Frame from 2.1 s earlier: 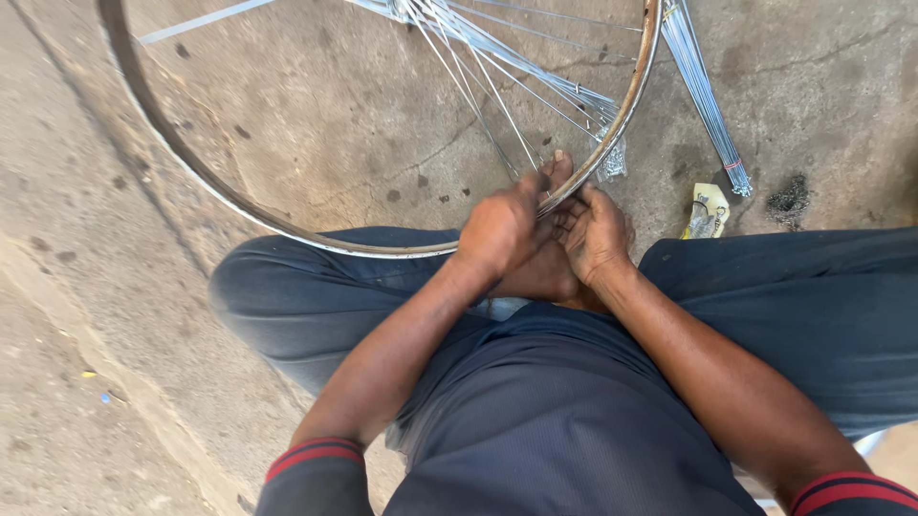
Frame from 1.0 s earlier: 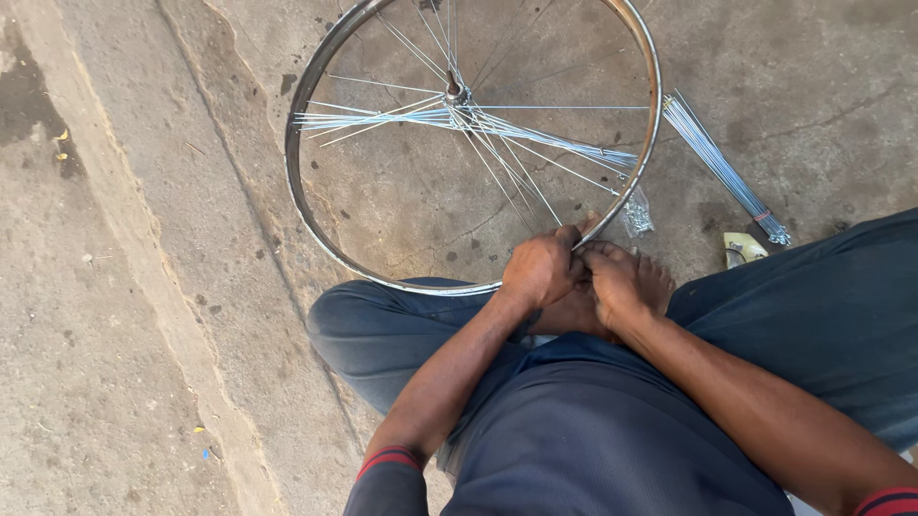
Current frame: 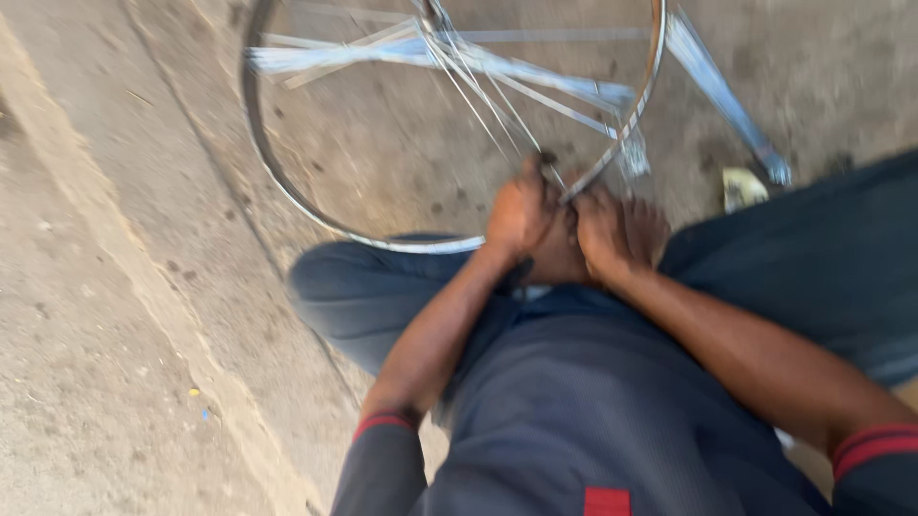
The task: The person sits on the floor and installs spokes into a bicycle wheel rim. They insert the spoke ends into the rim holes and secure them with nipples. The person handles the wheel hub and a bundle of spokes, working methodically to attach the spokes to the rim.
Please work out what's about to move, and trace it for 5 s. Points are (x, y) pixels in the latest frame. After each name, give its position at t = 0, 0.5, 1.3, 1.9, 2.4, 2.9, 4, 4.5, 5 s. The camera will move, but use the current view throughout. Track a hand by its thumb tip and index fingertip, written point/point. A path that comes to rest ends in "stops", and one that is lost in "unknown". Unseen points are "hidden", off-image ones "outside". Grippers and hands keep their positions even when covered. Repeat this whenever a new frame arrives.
bicycle wheel with metal rim, hub and spokes: (448, 40) (445, 51) (451, 4) (452, 2) (446, 12) (444, 53) (445, 52) (449, 42) outside
left hand: (554, 187)/(548, 159) (550, 185)/(545, 161) (526, 213)/(528, 200) (492, 212)/(496, 204) (499, 221)/(492, 212) (444, 82)/(408, 78) outside outside/(454, 3) outside
right hand: (578, 195)/(569, 201) (575, 195)/(570, 200) (604, 166)/(593, 158) (564, 187)/(561, 182) (553, 211)/(552, 199) (552, 216)/(550, 209) unknown

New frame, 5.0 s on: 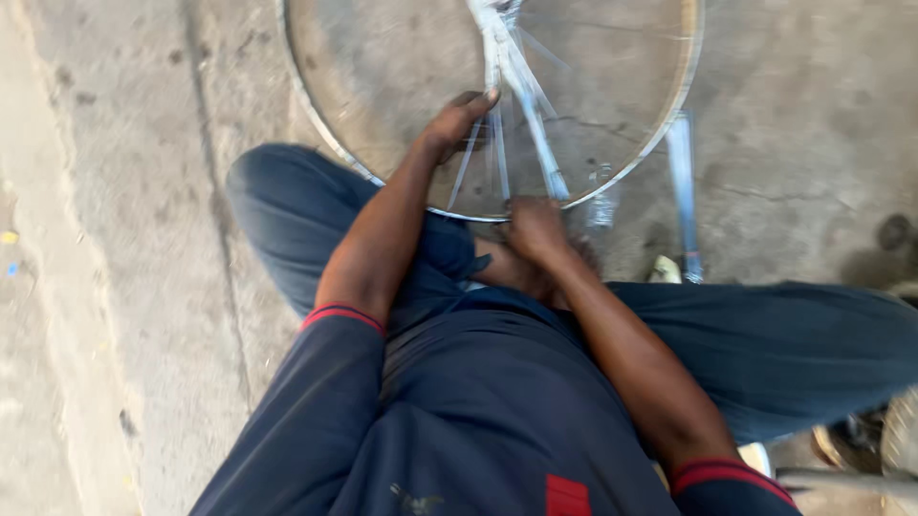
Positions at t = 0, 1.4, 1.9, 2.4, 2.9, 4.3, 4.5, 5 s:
bicycle wheel with metal rim, hub and spokes: (495, 22) (440, 113) (449, 123) (454, 113) (454, 111) (444, 114) (443, 113) (441, 124)
left hand: (489, 102)/(488, 113) (455, 173)/(472, 167) (455, 167)/(461, 160) (430, 173)/(420, 159) (414, 177)/(409, 171) (478, 185)/(466, 179) (479, 175)/(478, 184) (478, 187)/(479, 191)
right hand: (505, 234)/(513, 225) (482, 298)/(493, 285) (487, 292)/(496, 281) (490, 300)/(502, 287) (505, 295)/(506, 287) (541, 216)/(540, 214) (503, 248)/(502, 245) (520, 126)/(512, 133)

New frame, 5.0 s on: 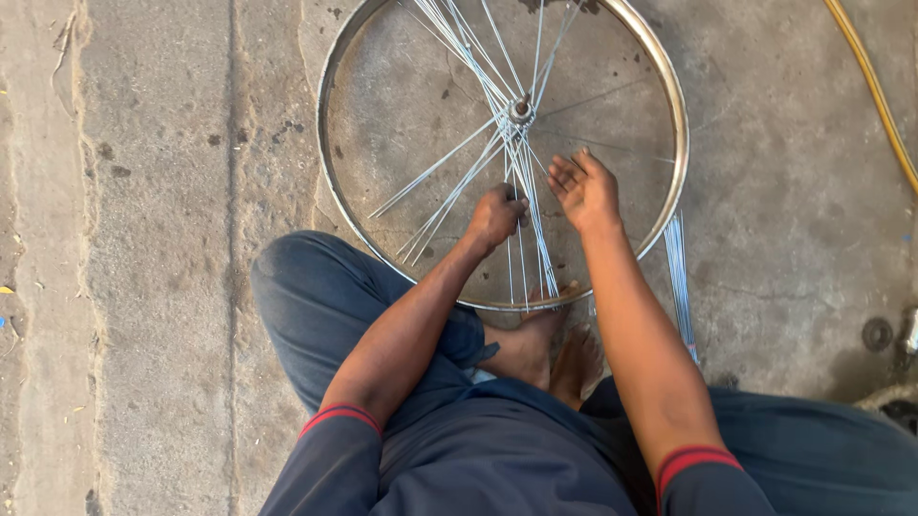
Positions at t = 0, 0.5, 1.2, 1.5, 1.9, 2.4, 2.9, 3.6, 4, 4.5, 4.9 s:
bicycle wheel with metal rim, hub and spokes: (508, 126) (514, 124) (502, 121) (502, 120) (503, 125) (493, 164) (490, 171) (497, 161) (493, 126) (489, 134) (480, 137)
left hand: (526, 201)/(524, 205) (528, 201)/(527, 208) (544, 222)/(546, 209) (546, 223)/(550, 213) (549, 225)/(553, 217) (545, 203)/(548, 192) (545, 208)/(559, 198) (554, 215)/(557, 220) (558, 210)/(557, 223) (565, 203)/(557, 236) (554, 225)/(556, 231)
right hand: (585, 152)/(572, 156) (581, 92)/(548, 100) (571, 174)/(583, 176) (565, 193)/(564, 197) (564, 202)/(563, 205) (566, 216)/(567, 223) (563, 222)/(569, 235) (559, 223)/(557, 229) (560, 221)/(558, 224) (552, 233)/(547, 232) (517, 273)/(539, 241)

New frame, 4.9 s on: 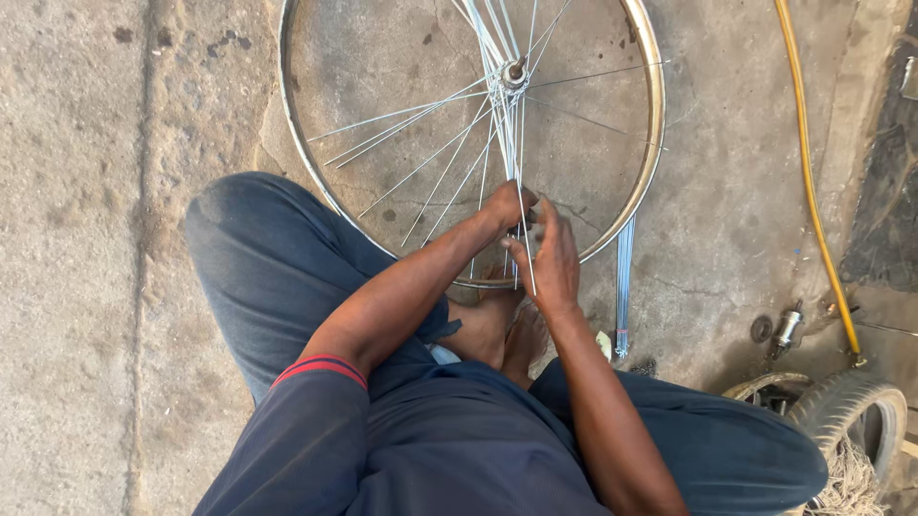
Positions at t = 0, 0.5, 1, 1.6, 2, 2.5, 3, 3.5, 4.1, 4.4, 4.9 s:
bicycle wheel with metal rim, hub and spokes: (488, 86) (484, 89) (477, 152) (478, 157) (485, 158) (500, 112) (490, 136) (479, 166) (484, 164) (493, 146) (511, 95)
left hand: (538, 196)/(538, 203) (536, 190)/(543, 183) (514, 214)/(506, 213) (516, 236)/(501, 240) (511, 223)/(497, 229) (511, 236)/(493, 240) (502, 236)/(489, 235) (505, 241)/(491, 247) (512, 242)/(493, 243) (519, 244)/(499, 245) (531, 270)/(511, 257)
right hand: (508, 242)/(535, 212) (570, 210)/(568, 207) (534, 220)/(544, 227) (530, 231)/(538, 237) (536, 223)/(540, 228) (528, 236)/(531, 242) (524, 230)/(527, 234) (517, 238)/(516, 243) (521, 231)/(519, 234) stops

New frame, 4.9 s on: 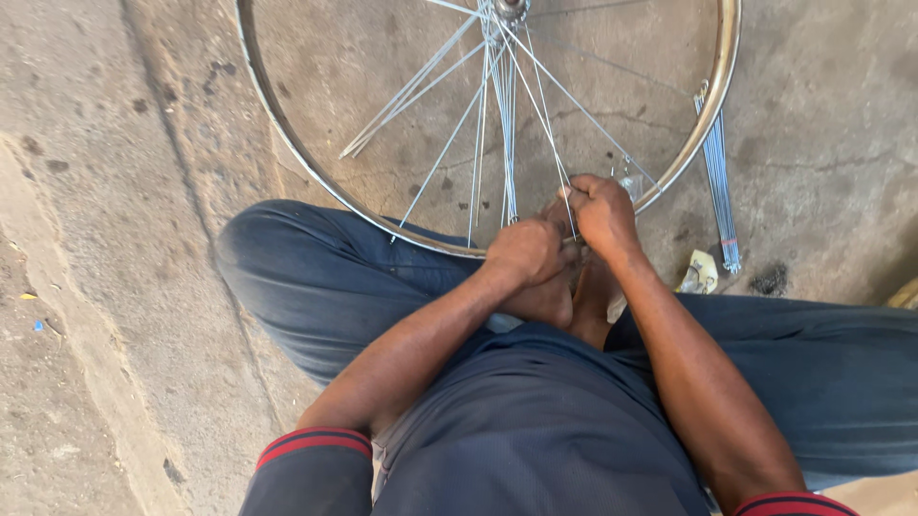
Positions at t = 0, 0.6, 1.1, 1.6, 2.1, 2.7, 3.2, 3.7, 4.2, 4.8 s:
bicycle wheel with metal rim, hub and spokes: (496, 23) (495, 24) (494, 94) (496, 147) (495, 146) (491, 86) (497, 38) (511, 29) (525, 18) (524, 17)
left hand: (581, 254)/(558, 233) (555, 230)/(544, 232) (545, 228)/(539, 229) (546, 225)/(529, 230) (542, 214)/(527, 221) (539, 214)/(526, 220) (546, 231)/(529, 230) (537, 256)/(524, 236) (540, 247)/(531, 246) (546, 249)/(523, 245)
right hand: (563, 191)/(566, 192) (560, 187)/(561, 197) (588, 180)/(591, 188) (574, 191)/(583, 200) (571, 186)/(573, 195) (563, 185)/(575, 197) (562, 193)/(577, 163) (544, 227)/(552, 226) (549, 201)/(559, 210) (533, 197)/(543, 205)

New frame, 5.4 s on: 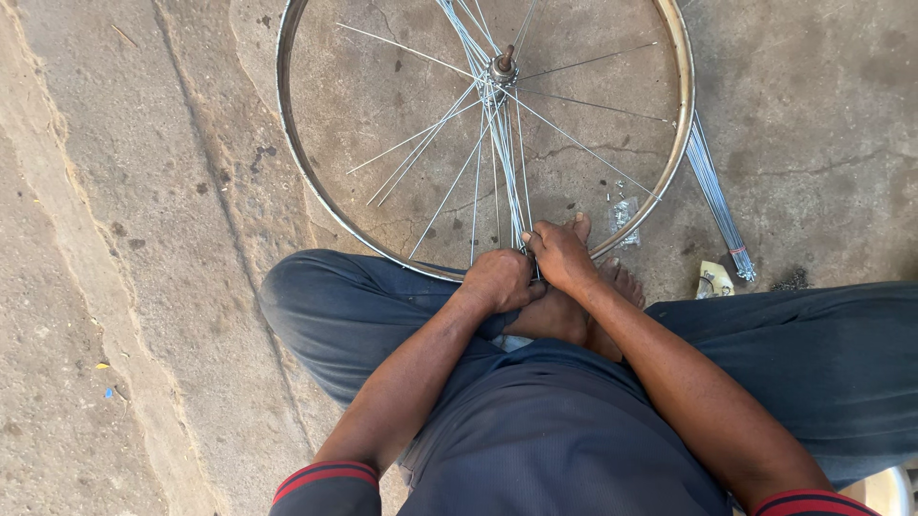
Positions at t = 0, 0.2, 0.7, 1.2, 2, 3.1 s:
bicycle wheel with metal rim, hub and spokes: (492, 77) (491, 76) (489, 75) (495, 83) (488, 106) (475, 91)
left hand: (541, 289)/(520, 281) (540, 288)/(519, 281) (538, 287)/(518, 282) (539, 289)/(517, 280) (535, 257)/(515, 266) (514, 256)/(497, 264)
right hand: (525, 234)/(537, 245) (524, 234)/(536, 246) (525, 233)/(534, 248) (528, 229)/(535, 238) (565, 207)/(567, 204) (525, 222)/(539, 242)

